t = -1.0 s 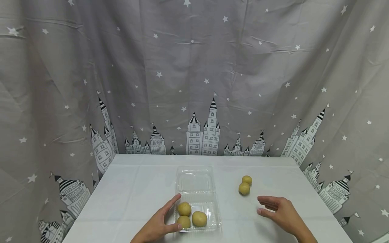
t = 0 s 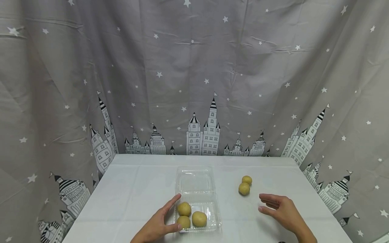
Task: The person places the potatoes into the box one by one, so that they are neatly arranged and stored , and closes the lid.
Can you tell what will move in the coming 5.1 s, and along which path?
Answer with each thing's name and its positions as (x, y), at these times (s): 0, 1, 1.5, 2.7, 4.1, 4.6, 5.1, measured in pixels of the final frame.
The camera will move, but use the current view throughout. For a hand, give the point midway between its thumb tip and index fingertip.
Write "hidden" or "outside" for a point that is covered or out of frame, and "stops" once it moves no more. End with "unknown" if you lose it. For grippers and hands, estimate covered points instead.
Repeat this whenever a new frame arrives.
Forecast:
right hand: (251, 202) (245, 194) (243, 189) (237, 185) (238, 188) (236, 191) (237, 194)

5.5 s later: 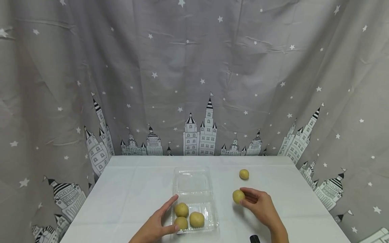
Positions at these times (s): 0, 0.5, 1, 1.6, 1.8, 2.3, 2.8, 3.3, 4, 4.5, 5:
small yellow potato: (239, 196) (236, 196) (228, 197) (216, 198) (212, 198) (207, 200) (203, 201) (200, 201) (198, 202) (194, 206) (194, 208)
right hand: (232, 194) (229, 194) (221, 194) (209, 195) (206, 195) (199, 197) (195, 198) (193, 199) (190, 200) (185, 204) (186, 206)

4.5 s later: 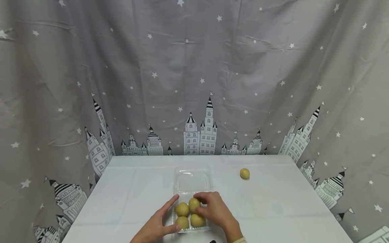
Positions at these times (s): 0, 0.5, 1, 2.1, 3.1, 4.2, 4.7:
right hand: (186, 204) (187, 205) (186, 206) (191, 202) (211, 198) (237, 196) (247, 195)

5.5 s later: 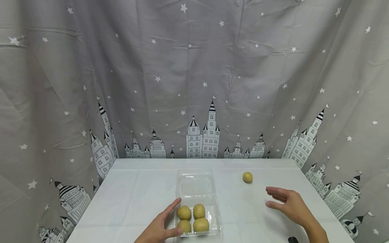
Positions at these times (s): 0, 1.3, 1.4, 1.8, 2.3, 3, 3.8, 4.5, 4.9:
right hand: (258, 195) (254, 183) (253, 181) (250, 177) (247, 174) (240, 174) (240, 175) stops

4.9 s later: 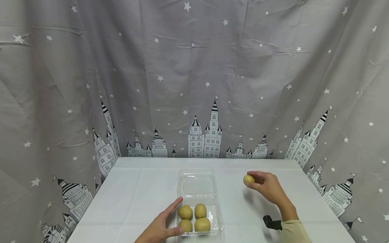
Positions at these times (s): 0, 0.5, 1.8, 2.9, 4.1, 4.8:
small yellow potato: (249, 180) (247, 185) (236, 195) (216, 206) (209, 213) (211, 214)
right hand: (240, 178) (237, 181) (226, 193) (206, 204) (201, 215) (199, 208)

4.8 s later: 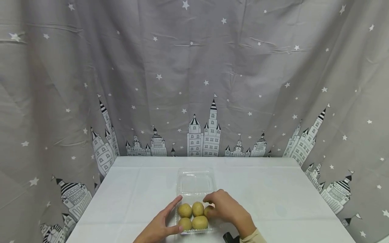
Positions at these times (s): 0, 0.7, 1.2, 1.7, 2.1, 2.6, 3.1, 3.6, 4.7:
clear plastic box with hinged lid: (197, 200) (197, 200) (198, 199) (198, 199) (198, 204) (198, 211) stops
left hand: (176, 210) (172, 201) (170, 188) (167, 177) (168, 179) (172, 194) (168, 207) (170, 217) (170, 230)
right hand: (198, 207) (215, 184) (213, 180) (212, 176) (213, 178) (211, 191) (211, 206) (214, 212) (213, 228)

